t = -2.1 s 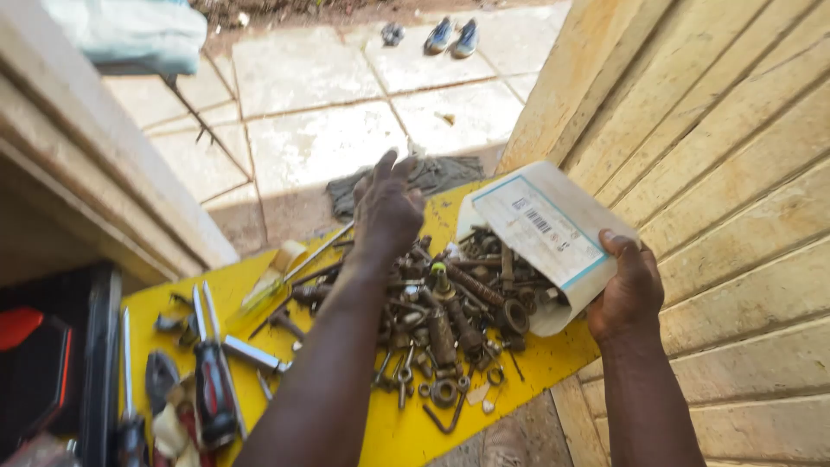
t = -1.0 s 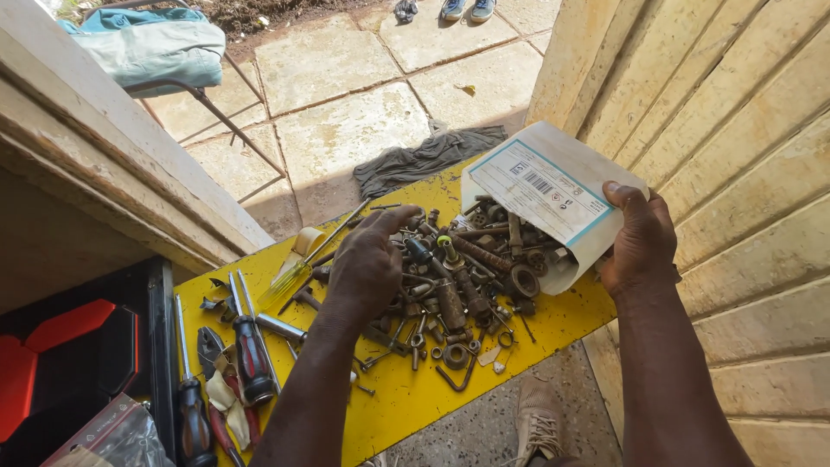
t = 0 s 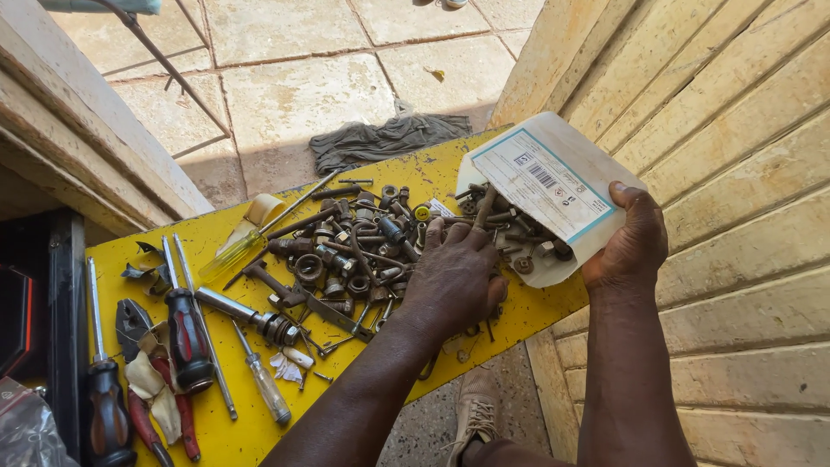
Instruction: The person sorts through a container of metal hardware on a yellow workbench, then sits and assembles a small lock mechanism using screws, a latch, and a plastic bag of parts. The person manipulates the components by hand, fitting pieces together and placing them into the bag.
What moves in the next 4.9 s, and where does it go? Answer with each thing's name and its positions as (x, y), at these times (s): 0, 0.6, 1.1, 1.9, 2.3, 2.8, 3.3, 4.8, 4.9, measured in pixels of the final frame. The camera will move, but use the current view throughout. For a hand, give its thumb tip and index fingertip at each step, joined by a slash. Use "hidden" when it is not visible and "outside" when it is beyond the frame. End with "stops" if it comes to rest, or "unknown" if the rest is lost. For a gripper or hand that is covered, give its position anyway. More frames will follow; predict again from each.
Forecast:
long thick rusty metal rod: (485, 208) (479, 217) (480, 205) (483, 188) (477, 194) (477, 204) (478, 187) (477, 208) (477, 208)
left hand: (506, 280)/(491, 260) (459, 210)/(475, 187) (472, 217)/(507, 169) (541, 259)/(549, 252) (515, 275)/(529, 250) (534, 256)/(553, 251) (502, 247)/(508, 266) (595, 288)/(607, 236) (589, 285)/(601, 231)
right hand: (611, 181)/(616, 184) (605, 175)/(618, 168) (615, 185)/(614, 183) (612, 191)/(604, 171) (608, 195)/(593, 164) (607, 192)/(589, 161) (606, 191)/(587, 159) (663, 176)/(616, 173) (656, 175)/(614, 171)

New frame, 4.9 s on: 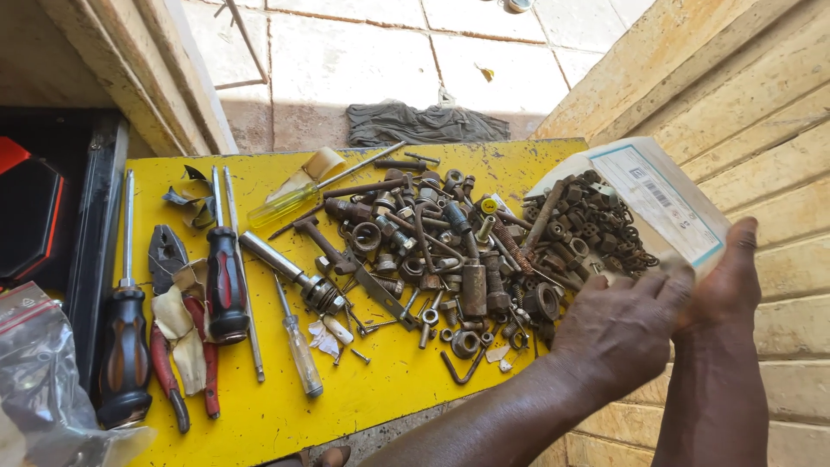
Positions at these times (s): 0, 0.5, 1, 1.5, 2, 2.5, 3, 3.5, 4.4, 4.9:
left hand: (658, 317)/(682, 265) (610, 270)/(634, 256) (469, 275)/(488, 228) (479, 242)/(500, 204) (483, 242)/(497, 207) (496, 231)/(516, 203) (490, 243)/(516, 208) (491, 243)/(515, 215) (471, 224)/(486, 181) (447, 209)/(473, 177)
right hand: (748, 220)/(690, 207) (788, 231)/(803, 216) (569, 247)/(588, 214) (565, 238)/(582, 209) (546, 251)/(529, 214) (490, 257)/(487, 216) (544, 210)/(565, 218) (496, 248)/(532, 224) (469, 123)/(457, 101) (550, 256)/(535, 234)

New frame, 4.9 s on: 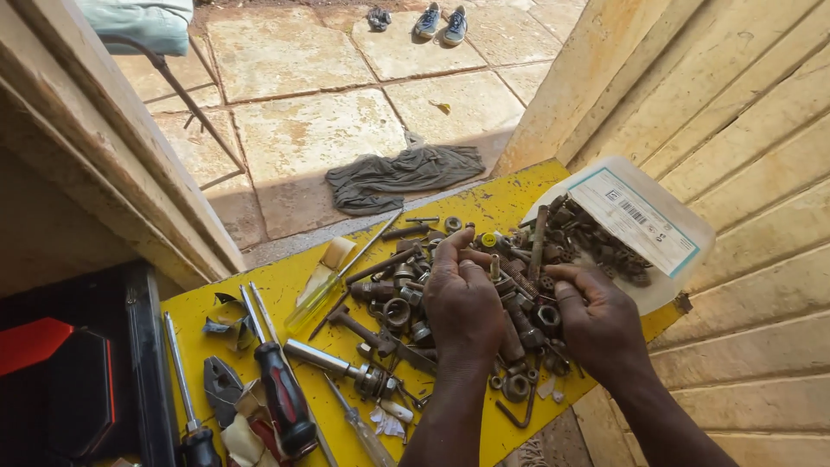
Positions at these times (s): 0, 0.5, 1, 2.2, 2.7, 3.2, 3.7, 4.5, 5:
long thick rusty metal rod: (538, 240) (538, 240) (500, 236) (505, 249) stops
left hand: (461, 267)/(475, 232) (467, 265)/(480, 231) (475, 265)/(487, 234) (474, 266)/(490, 238) (476, 268)/(491, 239) (474, 266)/(489, 238) (477, 268)/(489, 239) stops
right hand: (564, 284)/(543, 265) (548, 258)/(536, 228) (499, 273)/(503, 224) (569, 271)/(554, 252) (566, 256)/(548, 231) (579, 266)/(571, 228) (575, 247)/(564, 228) (571, 248)/(559, 209) (583, 238)/(571, 218)

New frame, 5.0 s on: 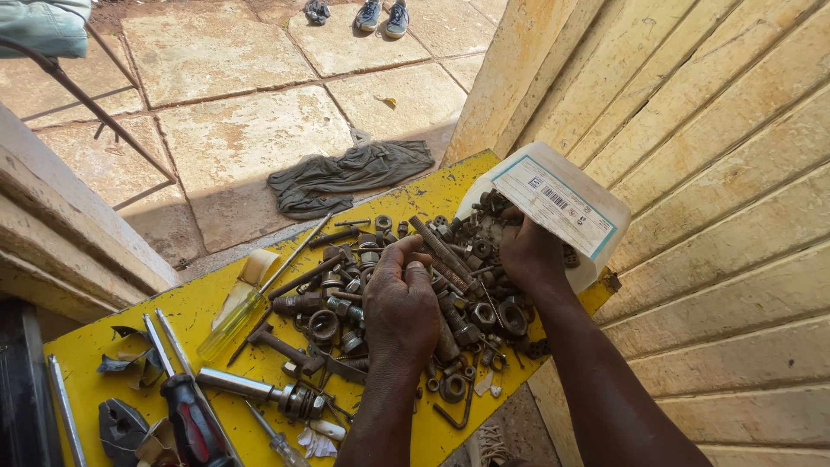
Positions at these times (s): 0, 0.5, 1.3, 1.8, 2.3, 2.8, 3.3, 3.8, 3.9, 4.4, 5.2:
small silver strip with holes: hidden hidden hidden hidden hidden (502, 239) hidden hidden hidden hidden (487, 229)
right hand: (518, 228)/(506, 208) (521, 226)/(512, 214) (514, 228)/(536, 208) (507, 238)/(510, 212) (475, 280)/(477, 253) (461, 238)/(509, 224) (430, 246)/(473, 225) (481, 221)/(536, 223) (462, 219)/(517, 223) (462, 214)/(526, 210) (447, 213)/(498, 208)

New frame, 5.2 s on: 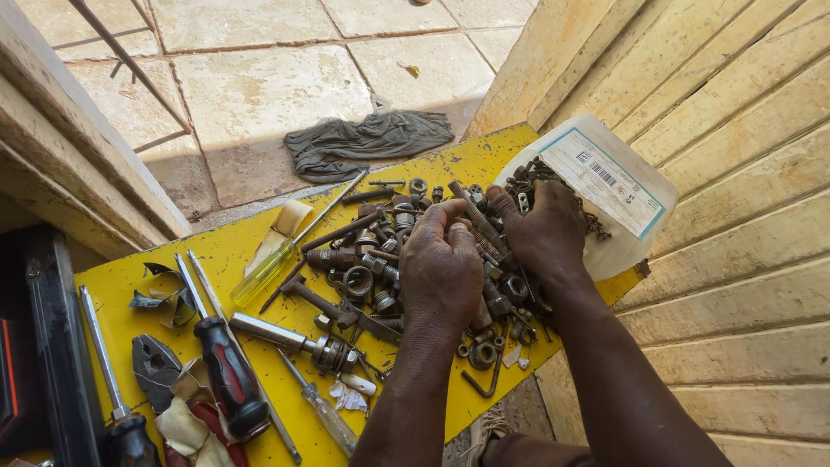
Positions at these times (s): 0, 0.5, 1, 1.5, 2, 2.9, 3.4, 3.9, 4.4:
thin metal pin: hidden hidden hidden hidden (520, 238) (520, 238) (530, 273) (540, 226) (539, 226)
left hand: (453, 228)/(466, 201) (456, 227)/(471, 200) (456, 228)/(468, 202) (459, 226)/(469, 204) (452, 220)/(462, 199) (479, 235)/(489, 211) (478, 239)/(488, 213) (480, 242)/(490, 216) (499, 268)/(506, 243)
right hand: (490, 180)/(537, 182) (519, 208)/(568, 229) (502, 186)/(555, 195) (513, 170)/(555, 174) (499, 300)/(501, 273) (540, 252)/(534, 219) (531, 297)/(533, 289) (553, 246)/(551, 250) (565, 292)/(555, 289)

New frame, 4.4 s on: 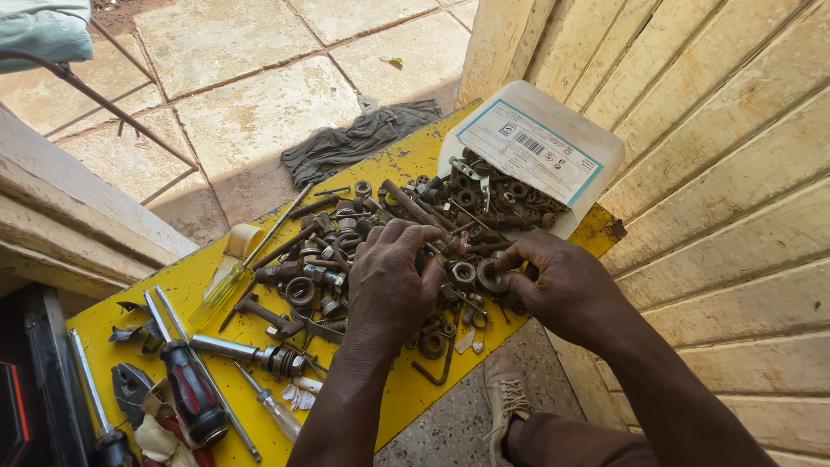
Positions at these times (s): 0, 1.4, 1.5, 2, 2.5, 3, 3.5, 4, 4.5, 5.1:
left hand: (436, 260)/(440, 234) (455, 298)/(445, 255) (454, 317)/(448, 263) (445, 286)/(457, 268) (410, 240)/(430, 234) (386, 220)/(394, 214) stops
right hand: (506, 275)/(499, 272) (458, 280)/(454, 259) (465, 271)/(459, 264) (486, 228)/(476, 224) (466, 272)/(459, 265) (442, 284)/(442, 267) (436, 271)/(447, 258) (426, 286)/(442, 274) (456, 276)/(452, 272) (443, 287)/(436, 275)

